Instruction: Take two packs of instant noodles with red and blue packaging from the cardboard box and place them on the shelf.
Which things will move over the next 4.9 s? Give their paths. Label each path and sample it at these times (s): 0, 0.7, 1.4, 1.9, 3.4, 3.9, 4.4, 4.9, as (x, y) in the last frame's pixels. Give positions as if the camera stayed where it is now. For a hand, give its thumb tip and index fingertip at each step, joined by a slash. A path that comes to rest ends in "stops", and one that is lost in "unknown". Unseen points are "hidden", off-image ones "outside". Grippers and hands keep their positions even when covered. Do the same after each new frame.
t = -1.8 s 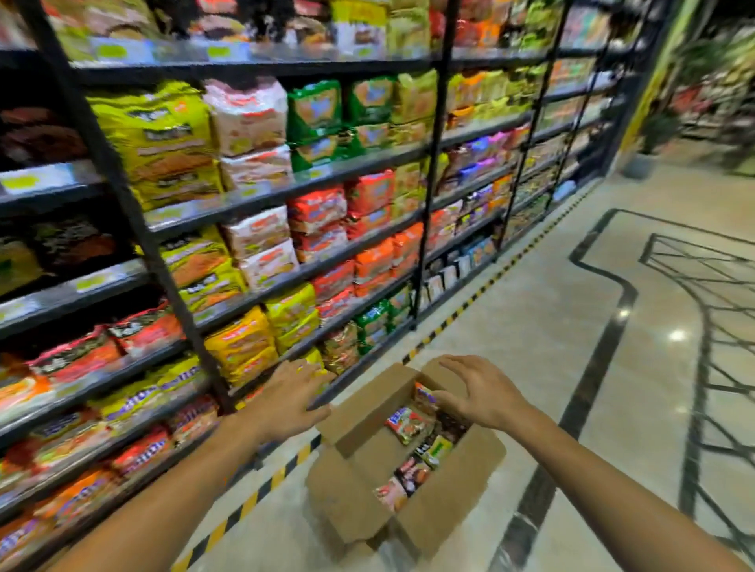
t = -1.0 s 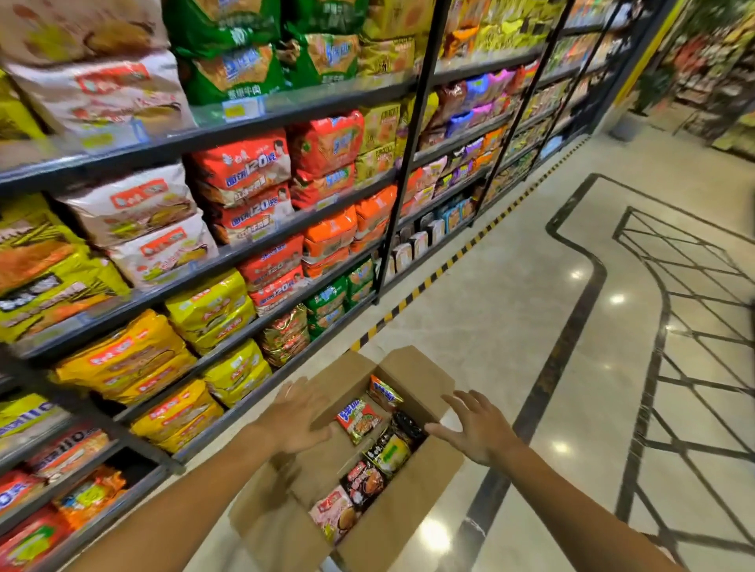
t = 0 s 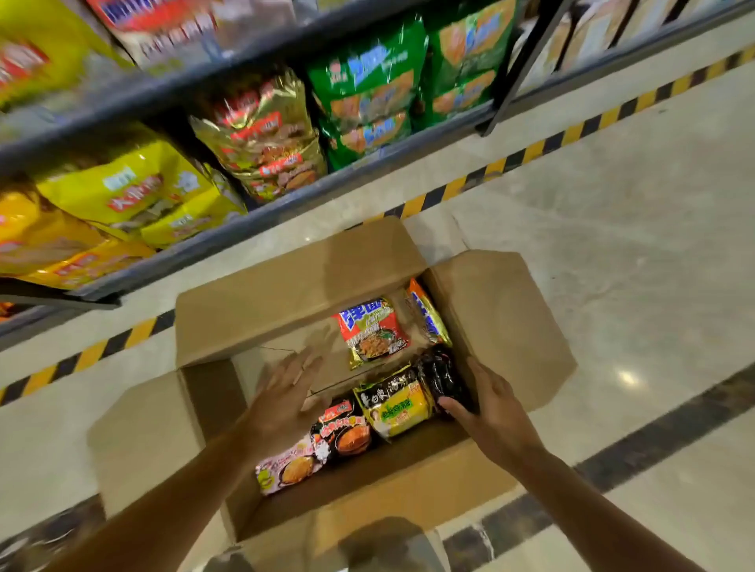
orange-red noodle pack with blue lettering: (427, 313) (427, 313) (410, 321) (403, 325) hidden hidden hidden hidden
left hand: (332, 396)/(325, 353) (344, 397)/(336, 366) (357, 359)/(345, 342) (375, 345)/(362, 343) unknown
right hand: (441, 392)/(468, 354) (408, 348)/(443, 324) (417, 346)/(427, 325) (416, 347)/(422, 327) unknown

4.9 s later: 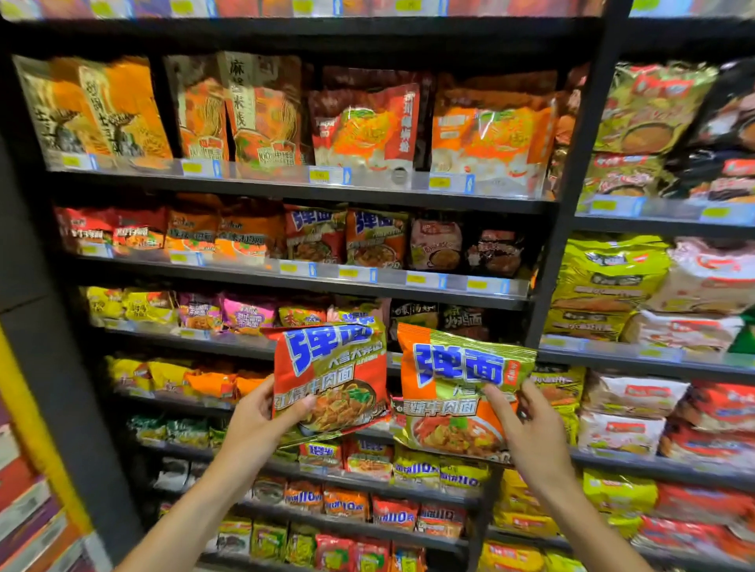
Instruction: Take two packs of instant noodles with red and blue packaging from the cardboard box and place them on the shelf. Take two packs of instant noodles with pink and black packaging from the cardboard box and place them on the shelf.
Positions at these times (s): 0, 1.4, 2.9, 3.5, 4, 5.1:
red noodle pack with blue lettering: (333, 380) (312, 237) (301, 235) (301, 235) (301, 235) hidden
orange-red noodle pack with blue lettering: (460, 393) (381, 246) (367, 244) (367, 244) (367, 244) hidden
left hand: (316, 399)/(306, 374) (296, 249)/(295, 235) (294, 256)/(305, 240) (296, 247)/(305, 236) (396, 330)/(409, 315) outside
right hand: (491, 386)/(497, 404) (390, 242)/(391, 240) (345, 261)/(345, 257) (358, 257)/(363, 245) (444, 355)/(454, 335) outside

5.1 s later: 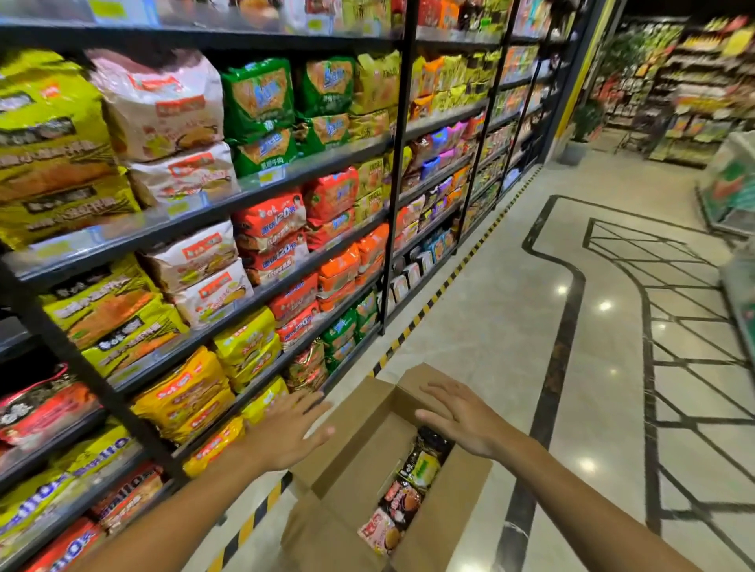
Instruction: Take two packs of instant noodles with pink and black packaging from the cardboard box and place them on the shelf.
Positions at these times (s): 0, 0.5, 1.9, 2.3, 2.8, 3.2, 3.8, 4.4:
pink noodle pack: (381, 532) (381, 532) (381, 532) (380, 527) (369, 507) (363, 503) (336, 472) (276, 438)
black noodle pack: (401, 501) (401, 501) (401, 501) (401, 501) (397, 505) (393, 496) (371, 447) (333, 398)
left hand: (334, 422)/(334, 395) (334, 368)/(327, 359) (372, 526)/(361, 515) (375, 526)/(365, 520) (370, 506)/(362, 506) (365, 507)/(357, 503) (335, 480)/(330, 472) (261, 447)/(255, 440)
right hand: (418, 407)/(418, 380) (398, 363)/(395, 345) (402, 481)/(390, 471) (401, 484)/(387, 474) (412, 494)/(394, 483) (416, 489)/(403, 486) (378, 448)/(374, 440) (342, 393)/(337, 384)

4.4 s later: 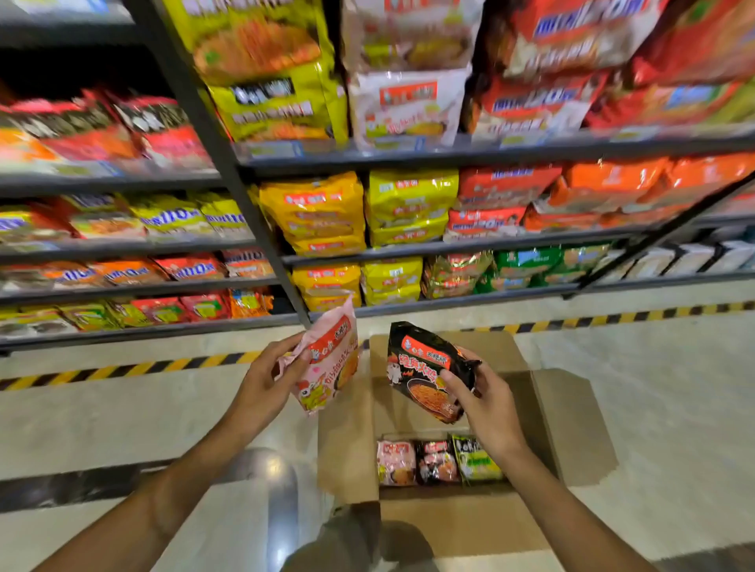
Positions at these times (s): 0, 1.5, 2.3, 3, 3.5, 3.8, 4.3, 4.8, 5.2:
pink noodle pack: (326, 356) hidden hidden hidden outside outside outside outside outside
black noodle pack: (429, 370) hidden hidden hidden hidden outside outside outside outside

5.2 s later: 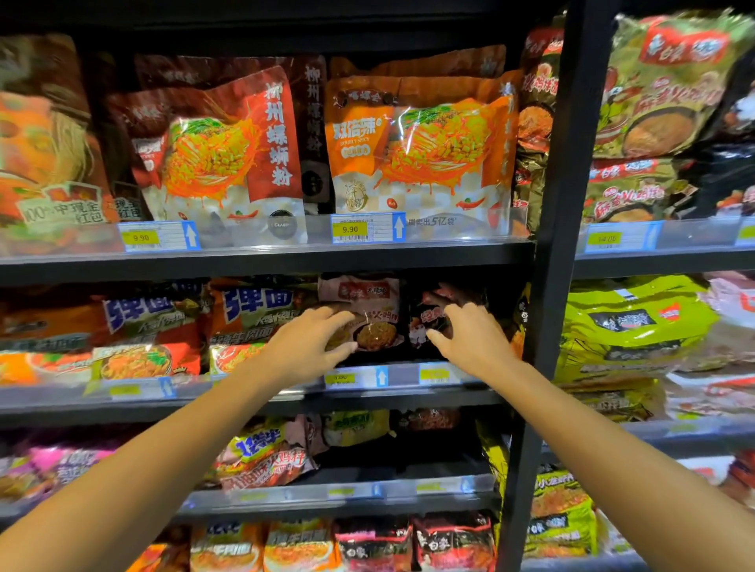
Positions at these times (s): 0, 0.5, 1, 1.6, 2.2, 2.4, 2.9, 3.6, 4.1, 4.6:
left hand: (356, 344)/(355, 316) (376, 367)/(386, 337) (412, 330)/(406, 345) (391, 323)/(409, 319) (349, 363)/(359, 334) (347, 428)/(359, 380) outside unknown
right hand: (432, 330)/(445, 316) (447, 332)/(453, 322) (457, 327)/(462, 333) (436, 334)/(443, 325) (434, 364)/(440, 317) (442, 455)/(451, 393) outside unknown

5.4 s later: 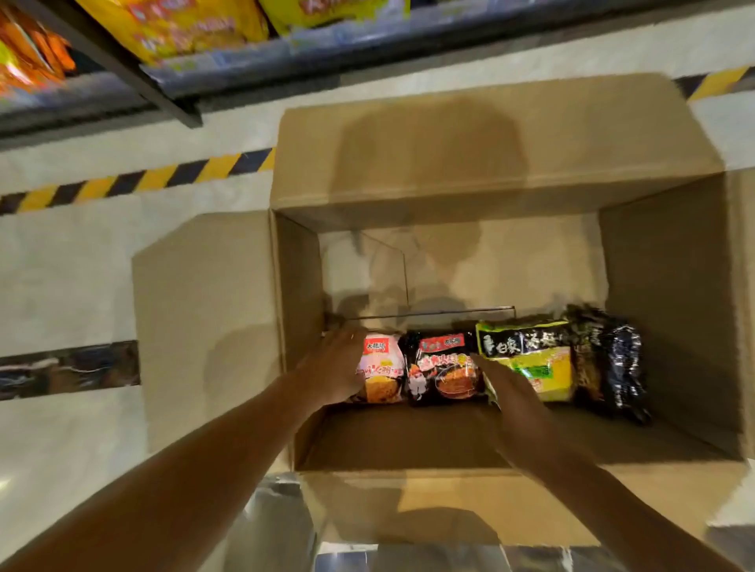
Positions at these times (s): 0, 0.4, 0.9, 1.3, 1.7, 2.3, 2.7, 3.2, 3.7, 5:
pink noodle pack: (375, 369) (375, 369) (372, 347) (377, 348) (378, 348) (199, 142) hidden hidden hidden hidden
black noodle pack: (442, 367) (442, 367) (442, 367) (438, 371) (435, 367) (571, 230) hidden hidden hidden hidden
left hand: (359, 374)/(362, 324) (353, 365)/(349, 331) (367, 359)/(356, 344) (359, 363)/(360, 341) (351, 364)/(364, 333) (62, 160)/(104, 134) unknown
right hand: (482, 412)/(472, 355) (451, 395)/(444, 349) (459, 357)/(442, 312) (471, 359)/(464, 325) (471, 395)/(471, 359) (585, 294)/(682, 224) unknown

